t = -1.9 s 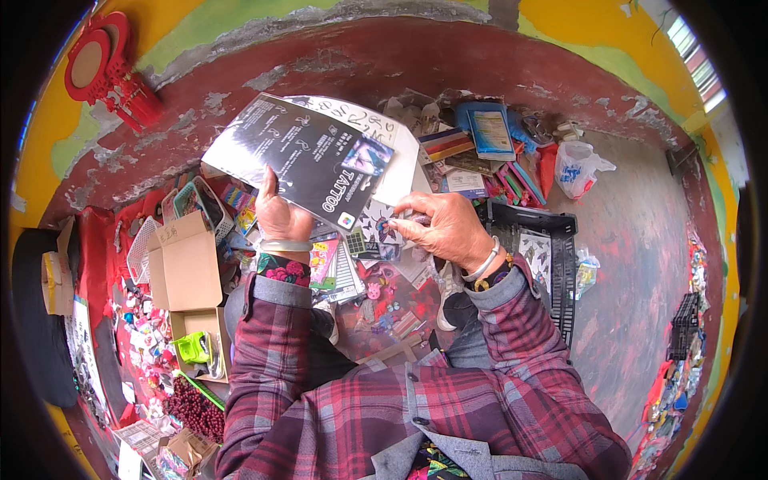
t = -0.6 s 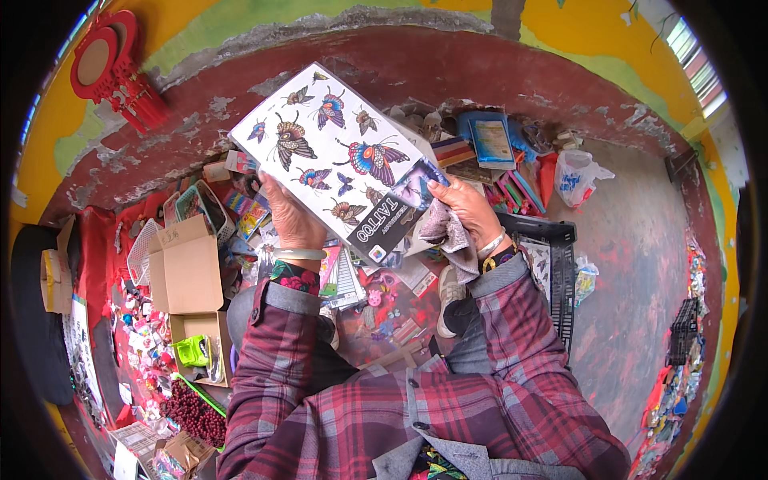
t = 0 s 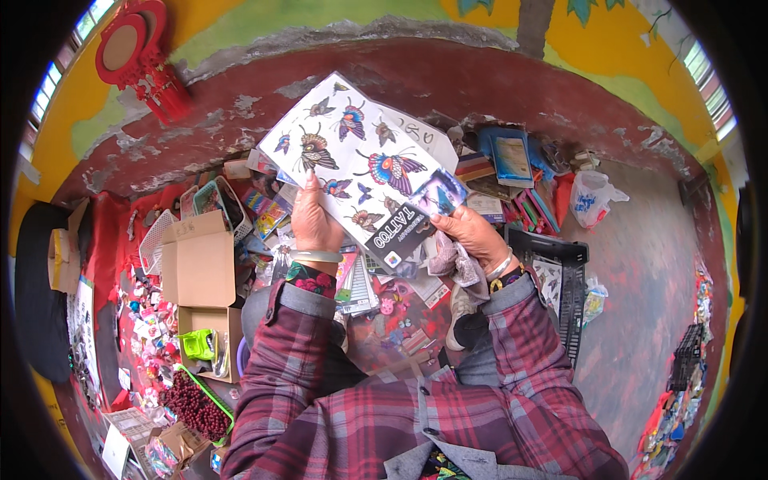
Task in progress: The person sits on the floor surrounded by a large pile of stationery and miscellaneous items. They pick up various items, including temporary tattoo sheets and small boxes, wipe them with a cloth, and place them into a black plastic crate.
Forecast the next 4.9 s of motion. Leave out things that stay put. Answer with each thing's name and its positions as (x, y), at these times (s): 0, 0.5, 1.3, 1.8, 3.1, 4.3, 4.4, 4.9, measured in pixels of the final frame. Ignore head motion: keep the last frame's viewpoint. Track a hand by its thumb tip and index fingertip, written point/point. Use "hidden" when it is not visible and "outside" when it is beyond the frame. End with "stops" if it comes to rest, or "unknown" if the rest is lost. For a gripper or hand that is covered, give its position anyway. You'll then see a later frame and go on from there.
butterfly tattoo sheet: (360, 168) (482, 102) (502, 121) (459, 132) (487, 107) (499, 110) stops
black lettering tattoo sheet: (420, 142) (355, 170) (380, 194) (369, 180) (369, 175) (396, 196) stops
grey-purple wiping cloth: (456, 260) (532, 242) (526, 235) (502, 244) (506, 224) (523, 226) stops
left hand: (309, 173)/(320, 160) (324, 178)/(319, 159) (329, 182)/(331, 166) (310, 178)/(315, 164) (348, 193)/(335, 160) (362, 209)/(362, 171) stops
right hand: (437, 215)/(426, 215) (540, 181)/(535, 203) (535, 183)/(532, 192) (501, 190)/(492, 193) (520, 177)/(510, 190) (533, 179)/(525, 188) stops

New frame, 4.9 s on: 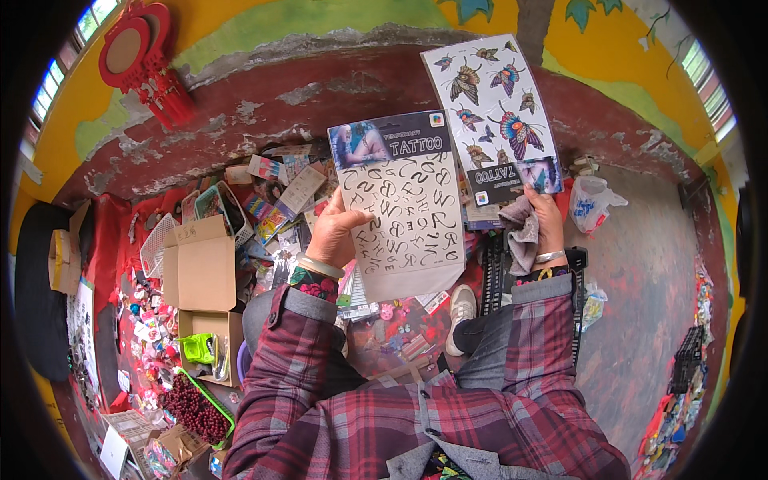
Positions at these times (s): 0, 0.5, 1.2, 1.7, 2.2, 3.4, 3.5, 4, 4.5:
butterfly tattoo sheet: (494, 118) (492, 118) (492, 122) (481, 128) (464, 128) (453, 144) (442, 142) (408, 179) (409, 182)
black lettering tattoo sheet: (400, 204) (399, 206) (381, 187) (362, 186) (366, 190) (367, 205) (365, 210) (358, 229) (356, 233)
grey-purple wiping cloth: (520, 232) (518, 231) (518, 232) (516, 237) (512, 238) (507, 245) (508, 249) (494, 252) (496, 255)
left hand: (369, 215)/(367, 180) (369, 217)/(370, 181) (344, 208)/(343, 176) (331, 201)/(328, 173) (333, 200)/(330, 175) (338, 206)/(336, 181) (339, 207)/(338, 182) (334, 197)/(326, 172) (330, 194)/(322, 170)
right hand: (532, 182)/(521, 193) (530, 182)/(520, 194) (526, 185)/(521, 201) (520, 188)/(521, 205) (506, 196)/(498, 191) (500, 210)/(490, 204) (500, 215)/(489, 208) (481, 214)/(473, 191) (481, 219)/(473, 185)

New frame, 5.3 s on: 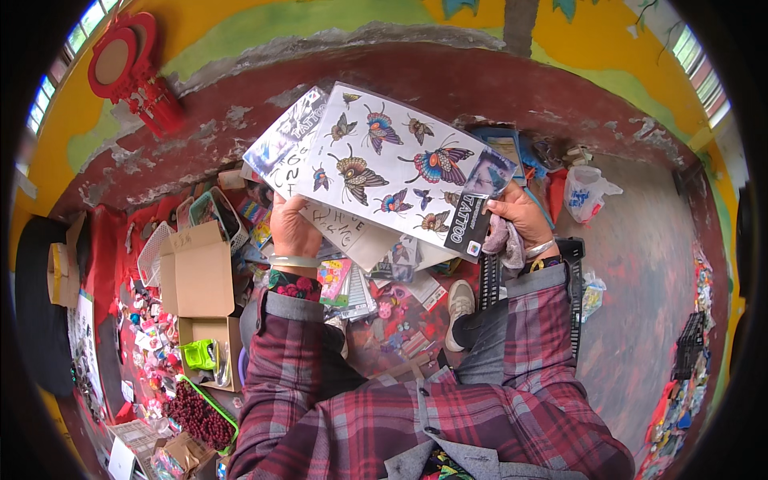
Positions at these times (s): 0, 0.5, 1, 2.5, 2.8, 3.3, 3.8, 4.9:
butterfly tattoo sheet: (398, 166) (408, 164) (615, 239) (540, 295) (549, 281) stops
black lettering tattoo sheet: (326, 214) (332, 210) (340, 190) (397, 248) (419, 236) (399, 257) (411, 252) (410, 240)
grey-purple wiping cloth: (503, 242) (506, 239) (602, 327) (549, 320) (554, 256) (474, 263) (442, 208) (379, 219)
left hand: (305, 190)/(298, 165) (313, 191)/(301, 168) (308, 198)/(303, 178) (373, 248)/(368, 225) (385, 239)/(383, 209) (366, 246)/(384, 220) (392, 249)/(403, 220) (381, 239)/(394, 204)
right hand: (491, 204)/(482, 171) (498, 203)/(496, 193) (619, 302)/(618, 300) (560, 303)/(554, 303) (557, 220)/(543, 217) (444, 229)/(435, 227) (463, 174)/(454, 164) (402, 230)/(387, 204)

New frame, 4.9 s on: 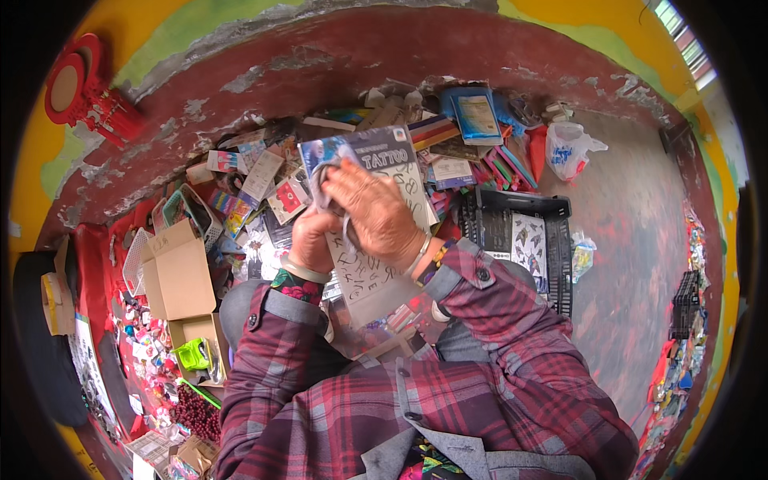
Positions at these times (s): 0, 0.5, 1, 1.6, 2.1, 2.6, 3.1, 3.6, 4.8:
black lettering tattoo sheet: (370, 216) (318, 175) (306, 181) (301, 173) (331, 176) (254, 154) (269, 148) (336, 172) (299, 152)
grey-purple wiping cloth: (330, 198) (314, 235) (415, 191) (422, 228) (386, 196) (385, 257) (382, 258) (364, 248) (309, 222)
left hand: (337, 218)/(349, 178) (266, 174)/(299, 158) (232, 180)/(258, 154) (229, 176)/(253, 151) (306, 178)/(329, 165) (248, 176)/(264, 156) (268, 176)/(289, 158) (293, 176)/(313, 163) (274, 180)/(311, 161)
right hand: (358, 206)/(335, 181) (337, 247)/(311, 229) (414, 156)/(398, 151) (391, 179)/(380, 165) (365, 230)/(355, 221) (355, 199)/(355, 223) (355, 217)/(348, 224) (348, 222)/(338, 215) (331, 237)/(312, 228)

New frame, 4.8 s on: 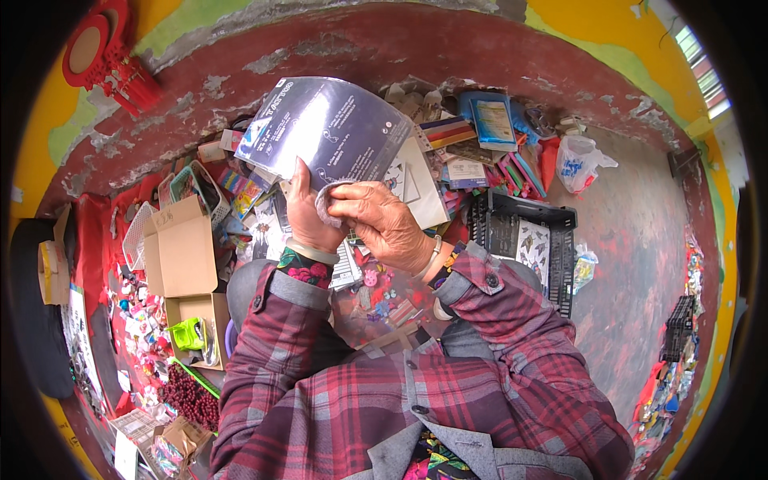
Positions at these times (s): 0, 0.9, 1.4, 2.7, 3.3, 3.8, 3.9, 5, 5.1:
black lettering tattoo sheet: (326, 134) (355, 145) (339, 136) (379, 159) (369, 180) (395, 200) (392, 206) (399, 210) (400, 205)
grey-purple wiping cloth: (332, 204) (351, 177) (355, 177) (380, 140) (351, 174) (396, 132) (377, 155) (385, 150) (354, 164)
left hand: (298, 159)/(338, 144) (293, 166)/(344, 142) (292, 158)/(336, 137) (338, 173)/(381, 159) (297, 160)/(353, 147) (371, 200)/(391, 174) (368, 203)/(385, 172) (372, 216)/(388, 181) (365, 213)/(378, 176)
right hand: (352, 221)/(335, 210) (368, 199)/(349, 178) (378, 202)/(358, 183) (382, 176)/(373, 143) (367, 202)/(349, 175) (394, 164)/(390, 131) (385, 177)/(376, 145) (397, 163)/(385, 138) (372, 189)/(353, 163)

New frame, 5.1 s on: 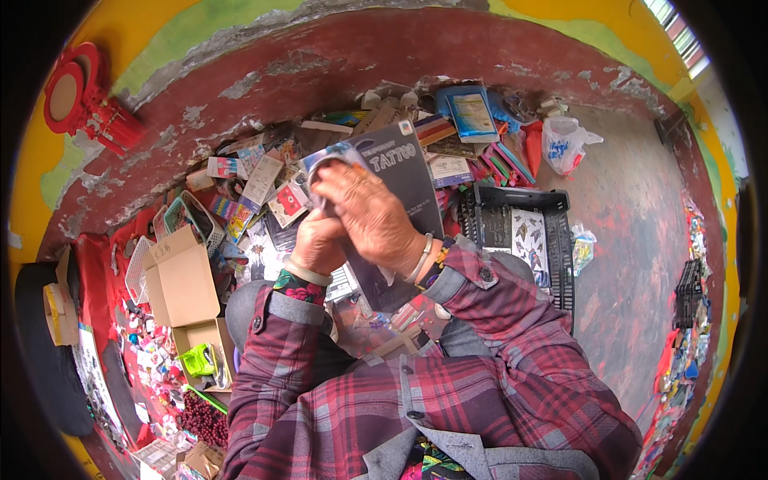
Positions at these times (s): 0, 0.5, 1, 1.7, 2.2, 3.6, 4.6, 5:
black lettering tattoo sheet: (378, 214) (361, 207) (332, 173) (330, 192) (366, 174) (367, 146) (344, 209) (357, 228)
grey-purple wiping cloth: (324, 180) (386, 138) (305, 220) (442, 182) (445, 203) (440, 187) (403, 189) (331, 183)
left hand: (344, 226)/(353, 187) (320, 214)/(338, 179) (265, 176)/(297, 157) (242, 175)/(271, 154) (273, 166)/(313, 158) (294, 199)/(300, 187) (307, 174)/(324, 167) (315, 188)/(344, 177)
right hand: (345, 202)/(323, 180) (390, 151)/(383, 127) (326, 250)/(303, 232) (431, 121)/(420, 140) (416, 145)/(406, 149) (424, 138)/(418, 142) (420, 124)/(398, 133) (338, 212)/(331, 181)

